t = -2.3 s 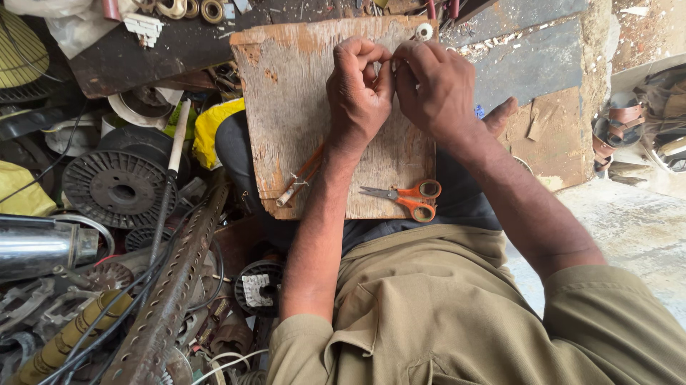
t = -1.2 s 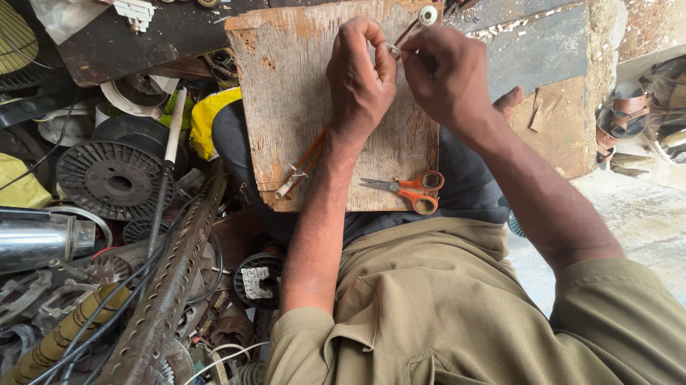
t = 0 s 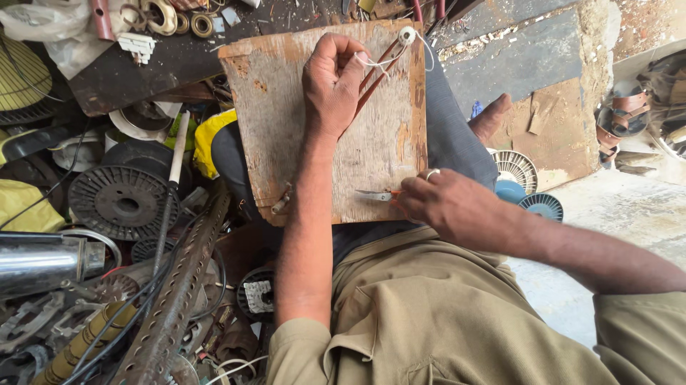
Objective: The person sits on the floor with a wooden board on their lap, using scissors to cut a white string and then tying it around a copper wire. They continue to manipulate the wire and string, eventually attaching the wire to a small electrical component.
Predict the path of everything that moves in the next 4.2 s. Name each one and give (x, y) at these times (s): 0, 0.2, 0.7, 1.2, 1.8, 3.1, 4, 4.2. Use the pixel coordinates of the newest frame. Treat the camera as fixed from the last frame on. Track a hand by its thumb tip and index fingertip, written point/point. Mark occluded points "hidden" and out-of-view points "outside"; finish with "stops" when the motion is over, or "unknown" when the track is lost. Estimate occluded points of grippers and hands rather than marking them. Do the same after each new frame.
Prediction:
orange-handled scissors: (392, 197) (384, 193) (397, 125) (385, 106) (362, 96) (387, 198) (399, 190) (399, 190)
copper wire coil: (364, 94) (372, 78) (374, 76) (370, 78) (351, 86) (373, 72) (323, 110) (326, 112)
white string: (394, 59) (394, 53) (394, 56) (390, 56) (386, 47) (402, 70) stops
left hand: (361, 54)/(359, 54) (362, 53)/(359, 54) (364, 58)/(360, 58) (356, 63)/(353, 62) (341, 57)/(334, 56) (386, 106)/(388, 99) (255, 193)/(256, 186) (262, 199)/(259, 191)
right hand: (418, 212)/(399, 195) (415, 218)/(393, 187) (413, 146)/(387, 126) (401, 116)/(379, 103) (377, 104)/(358, 92) (411, 215)/(404, 199) (408, 2)/(403, 17) (402, 5)/(409, 21)

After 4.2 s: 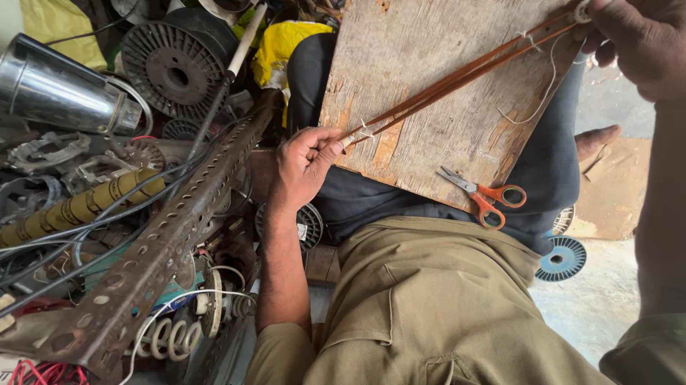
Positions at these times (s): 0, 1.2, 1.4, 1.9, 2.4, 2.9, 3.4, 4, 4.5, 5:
copper wire coil: (456, 79) (449, 88) (438, 85) (444, 83) (445, 81) (452, 74) (456, 71) (455, 75) (461, 69) (458, 68)
left hand: (341, 140)/(339, 131) (330, 142)/(324, 128) (329, 147)/(327, 140) (338, 137)/(340, 138) (339, 136)/(340, 130) (341, 134)/(335, 127) (342, 134)/(338, 106) (344, 137)/(331, 122) (341, 142)/(332, 116) (342, 144)/(335, 124)
right hand: outside/(586, 20) (363, 138)/(356, 122) (350, 129)/(345, 125) (355, 122)/(359, 126) (350, 122)/(357, 128) (347, 120)/(354, 127) (351, 128)/(348, 125) (353, 134)/(355, 131) (354, 142)/(350, 128) (353, 140)/(345, 129)

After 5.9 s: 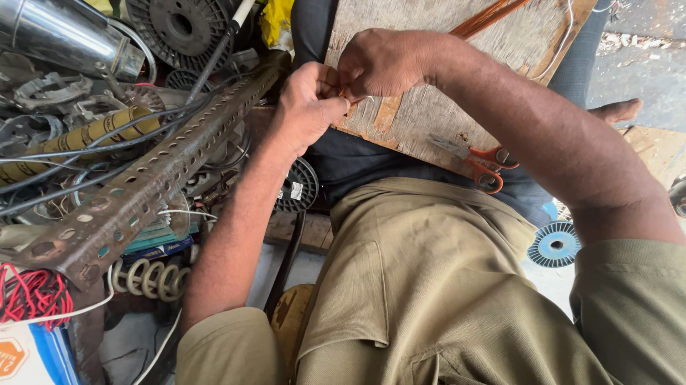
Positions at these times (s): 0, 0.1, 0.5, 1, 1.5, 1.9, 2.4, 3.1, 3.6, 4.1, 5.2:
copper wire coil: (472, 26) (472, 25) (488, 7) (480, 1) (484, 44) (486, 56) (497, 27) outside outside outside (534, 198)
left hand: (345, 101)/(341, 82) (341, 101)/(337, 82) (360, 84)/(358, 76) (362, 72)/(368, 53) (384, 115)/(388, 93) (379, 118)/(384, 98) (381, 91)/(382, 67) (360, 55)/(364, 35) (353, 36)/(360, 16) (346, 34)/(358, 18) (485, 139)/(514, 96)
right hand: (351, 101)/(349, 92) (350, 98)/(350, 92) (376, 82)/(370, 64) (585, 22)/outside outside outside outside outside outside outside (511, 162)/(517, 136)

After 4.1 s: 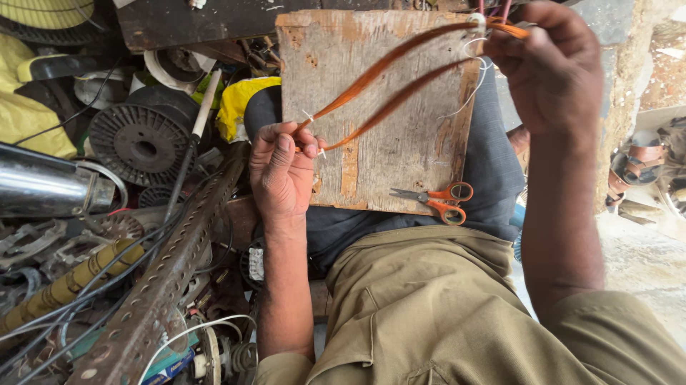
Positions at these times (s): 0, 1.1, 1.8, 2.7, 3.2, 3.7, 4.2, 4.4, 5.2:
copper wire coil: (391, 83) (468, 233) (463, 220) (469, 211) (457, 206) (457, 203) (450, 202) (445, 200) (481, 219)
left hand: (284, 141)/(289, 126) (411, 200)/(423, 160) (414, 203)/(407, 160) (413, 194)/(420, 185) (430, 199)/(430, 192) (414, 195)/(411, 187) (416, 190)/(414, 185) (409, 188)/(406, 185) (427, 192)/(426, 182)
right hand: (538, 34)/(532, 21) (444, 205)/(441, 185) (446, 194)/(442, 184) (451, 176)/(442, 178) (449, 183)/(449, 185) (454, 168)/(453, 175) (463, 164)/(466, 174) (458, 166)/(462, 175) (443, 142)/(452, 135)

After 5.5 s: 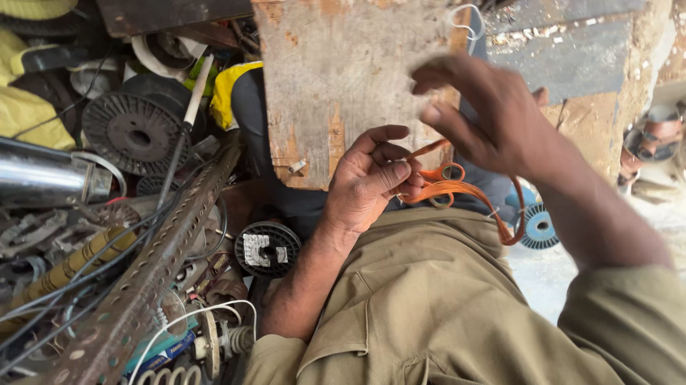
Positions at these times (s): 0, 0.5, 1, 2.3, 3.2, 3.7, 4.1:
copper wire coil: (466, 190) (438, 172) (450, 180) (462, 163) (501, 162) (521, 178) (457, 175)
left hand: (404, 165)/(405, 135) (392, 175)/(382, 138) (396, 197)/(388, 167) (338, 146)/(342, 107) (433, 168)/(432, 139) (414, 163)/(419, 139) (422, 169)/(436, 153)
right hand: (414, 123)/(414, 80) (435, 133)/(434, 135) (436, 140)/(431, 138) (596, 184)/(543, 133) (508, 196)/(551, 150) (440, 204)/(440, 190) (448, 215)/(440, 198)

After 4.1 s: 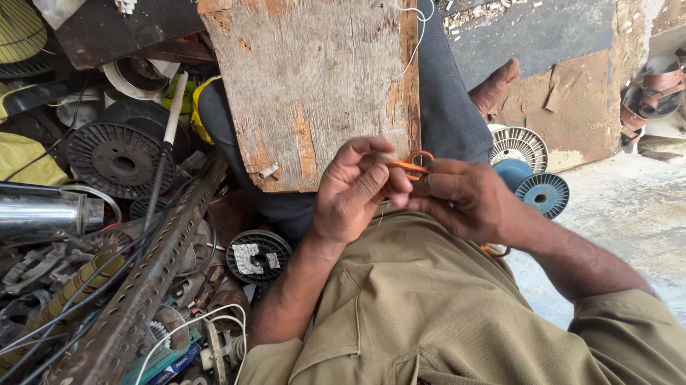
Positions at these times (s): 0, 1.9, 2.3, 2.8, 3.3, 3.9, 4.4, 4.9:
copper wire coil: (416, 169) (565, 112) (498, 163) (455, 200) (464, 202) (442, 170) (427, 155) (394, 203)
round metal motor stator: hidden outside (399, 123) (305, 176) (316, 182) (318, 170) (326, 156) (341, 162)
left hand: (380, 167)/(392, 149) outside (386, 181)/(376, 180) (286, 224)/(275, 176) (292, 201)/(291, 170) (300, 172)/(300, 152) (313, 167)/(310, 151) (337, 190)/(327, 168)
right hand: (413, 209)/(402, 193) (551, 96)/(553, 88) (500, 122)/(486, 123) (436, 161)/(435, 159) (450, 149)/(449, 148) (421, 172)/(425, 169) (402, 155)/(404, 157) (354, 175)/(352, 169)

